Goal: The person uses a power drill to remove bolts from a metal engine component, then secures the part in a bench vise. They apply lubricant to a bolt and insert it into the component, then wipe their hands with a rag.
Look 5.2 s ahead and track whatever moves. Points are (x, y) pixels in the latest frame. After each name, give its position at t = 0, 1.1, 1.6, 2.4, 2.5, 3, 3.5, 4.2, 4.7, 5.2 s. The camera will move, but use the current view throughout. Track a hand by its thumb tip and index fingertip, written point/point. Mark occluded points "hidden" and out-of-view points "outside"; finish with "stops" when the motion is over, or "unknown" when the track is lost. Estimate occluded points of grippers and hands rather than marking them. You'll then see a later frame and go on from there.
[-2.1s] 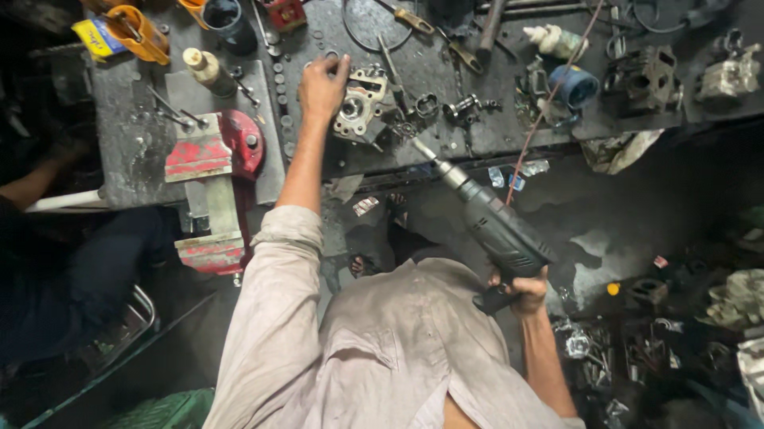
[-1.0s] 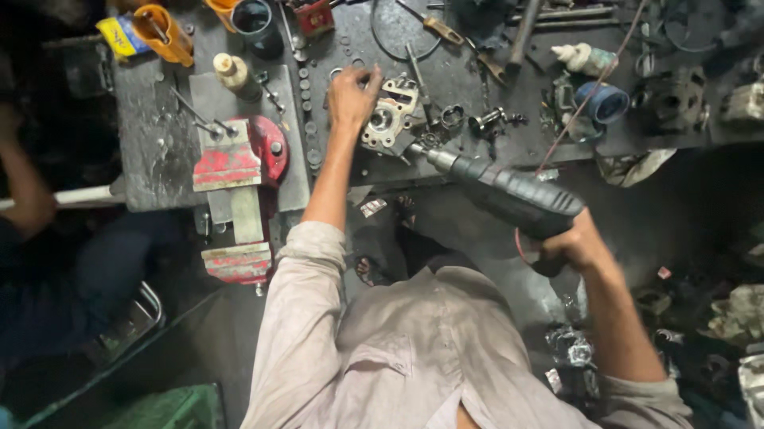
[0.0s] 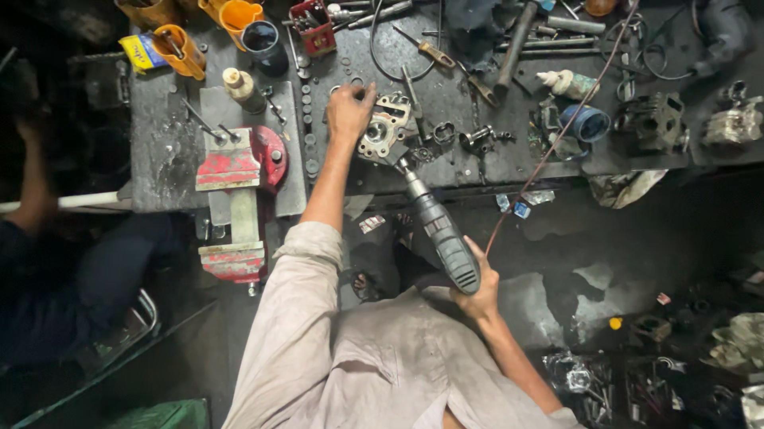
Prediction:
grey corded power drill: (444, 236) (468, 225) (494, 218) (421, 152) (395, 138) (379, 121) (385, 124) (409, 123) (472, 98) (508, 78)
metal engine cylinder head: (386, 129) (386, 128) (382, 126) (361, 139) (361, 139) (361, 139) (361, 139) (361, 139) (361, 139) (376, 122)
left hand: (373, 85)/(362, 88) (373, 85)/(364, 90) (367, 82)/(358, 87) (336, 188)/(317, 178) (342, 214)/(325, 201) (353, 264)/(340, 256) (366, 257)/(358, 248) (407, 223)/(398, 217) (347, 210)/(339, 199) (329, 116)/(328, 116)
right hand: (454, 279)/(468, 234) (482, 274)/(488, 221) (525, 276)/(507, 239) (449, 200)/(448, 147) (426, 187)/(413, 135) (413, 173)/(382, 125) (412, 177)/(388, 126) (426, 187)/(417, 127) (495, 157)/(473, 128) (532, 155)/(514, 124)

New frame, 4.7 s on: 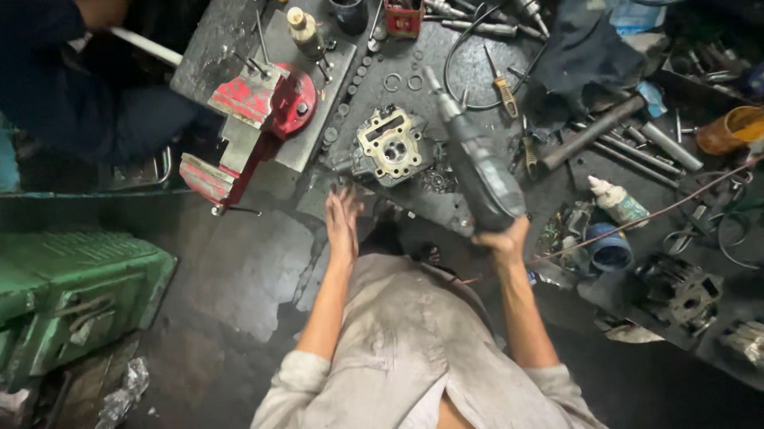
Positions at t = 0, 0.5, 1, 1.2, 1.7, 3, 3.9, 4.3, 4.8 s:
grey corded power drill: (483, 173) (538, 205) (547, 214) (547, 217) (541, 210) (420, 126) (424, 134) stops
metal engine cylinder head: (392, 147) (404, 136) (399, 77) (386, 71) (348, 119) (288, 256) (289, 237) (294, 195) (345, 153)
left hand: (334, 200)/(337, 185) (361, 111)/(365, 108) (406, 99)/(395, 89) (409, 111)/(395, 99) (292, 114)/(297, 115) (259, 281)/(283, 263) (300, 252)/(322, 231) (278, 212)/(292, 213) (315, 166)/(326, 171)
right hand: (480, 235)/(480, 196) (513, 254)/(518, 215) (514, 259)/(534, 219) (518, 263)/(542, 224) (519, 260)/(527, 226) (380, 189)/(368, 142) (288, 245)/(265, 223) (346, 221)/(334, 184) (412, 189)/(433, 152)

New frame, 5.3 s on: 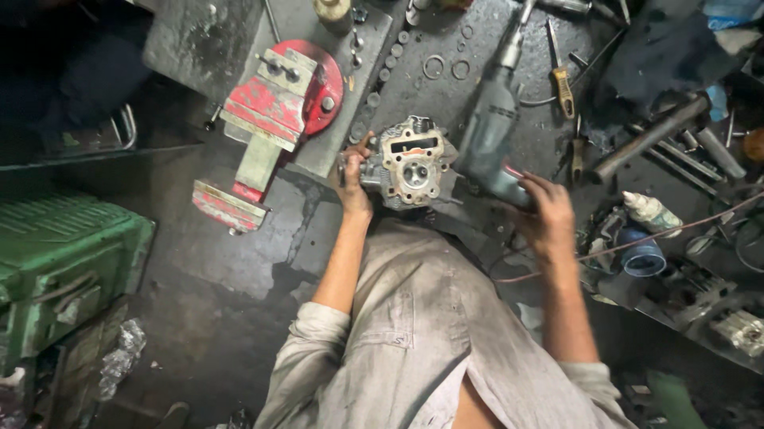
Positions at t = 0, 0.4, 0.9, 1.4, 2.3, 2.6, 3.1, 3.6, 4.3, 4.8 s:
grey corded power drill: (491, 131) (492, 140) (493, 141) (533, 148) hidden hidden hidden hidden hidden hidden
metal engine cylinder head: (412, 167) (428, 161) (440, 156) (433, 155) (422, 178) (397, 159) (397, 159) (414, 180) (365, 177) (386, 171)
left hand: (352, 156)/(358, 159) (356, 155)/(364, 158) (356, 152)/(348, 139) (363, 153)/(363, 147) (330, 178)/(333, 168) (324, 163)/(310, 149) (330, 185)/(320, 170) (341, 153)/(343, 138) (343, 151)/(346, 136) (342, 173)/(318, 152)
right hand: (505, 207)/(522, 179) (531, 219)/(535, 215) (533, 201)/(534, 194) (576, 224)/(590, 201) outside outside outside (623, 160)/(625, 135) (475, 140)/(477, 121) (444, 161)/(458, 136)

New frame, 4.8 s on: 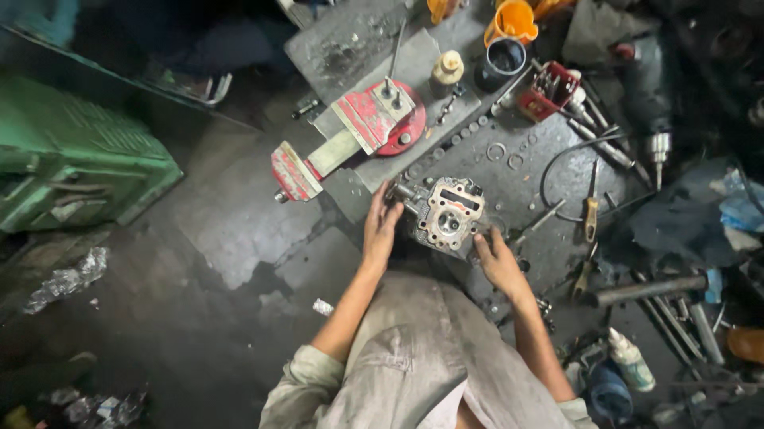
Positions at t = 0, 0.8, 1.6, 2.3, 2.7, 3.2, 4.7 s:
metal engine cylinder head: (450, 216) (461, 177) (450, 190) (391, 132) (380, 115) (373, 135) (370, 115)
red sliding vise jaw with screw handle: (294, 172) (294, 172) (294, 172) (294, 172) (294, 172) (341, 167) (327, 144)
left hand: (400, 205)/(386, 182) (386, 234)/(392, 226) (422, 185)/(406, 153) (359, 114)/(348, 42) (347, 100)/(344, 39) (310, 195)/(324, 177) (304, 161)/(294, 144)
right hand: (478, 238)/(492, 226) (481, 191)/(476, 186) (473, 196)/(470, 197) (417, 167)/(435, 152) (403, 159)/(422, 143) (401, 171)/(413, 146) (387, 155)/(384, 144)

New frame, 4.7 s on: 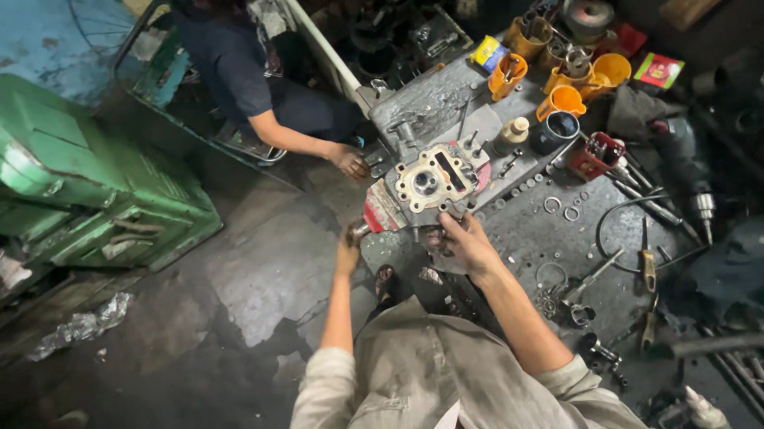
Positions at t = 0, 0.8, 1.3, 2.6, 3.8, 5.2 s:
slim steel valve bolt: (480, 149) (480, 149) (499, 110) (633, 66) hidden (441, 185)
left hand: (360, 222)/(352, 207) (368, 212)/(383, 217) (421, 281)/(417, 273) (384, 288)/(382, 293) (387, 316)/(386, 323) (402, 234)/(412, 230)
right hand: (445, 217)/(441, 209) (498, 208)/(496, 190) (499, 129)/(490, 112) (627, 74)/(630, 66) (579, 111)/(577, 103) (454, 191)/(462, 175)

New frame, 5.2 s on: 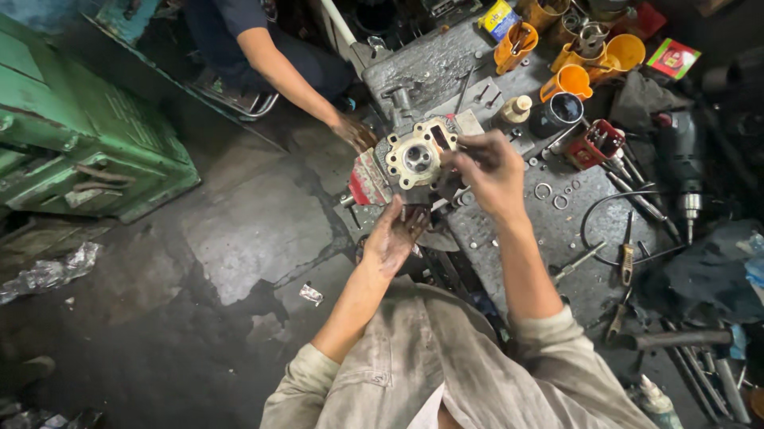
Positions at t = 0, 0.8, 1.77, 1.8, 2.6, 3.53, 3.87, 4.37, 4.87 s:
metal engine cylinder head: (420, 155) (420, 155) (433, 166) (432, 164) (425, 164) (449, 148) stops
red sliding vise jaw with screw handle: (369, 180) (369, 180) (380, 198) (380, 198) (376, 186) (382, 178) stops
slim steel valve bolt: (444, 148) (416, 153) hidden hidden hidden hidden hidden hidden hidden
left hand: (395, 200)/(405, 197) (399, 199)/(411, 193) (351, 207)/(371, 202) (350, 203)/(370, 199) (373, 209)/(377, 219) (438, 164)/(449, 147) (438, 159)/(451, 142) outside (316, 200)/(317, 207)
right hand: (454, 158)/(463, 142) (431, 165)/(424, 146) (458, 192)/(451, 169) (458, 192)/(451, 170) (449, 189)/(451, 165) (460, 199)/(454, 189) (466, 204)/(465, 192) (470, 205)/(466, 188) (522, 318)/(500, 304)

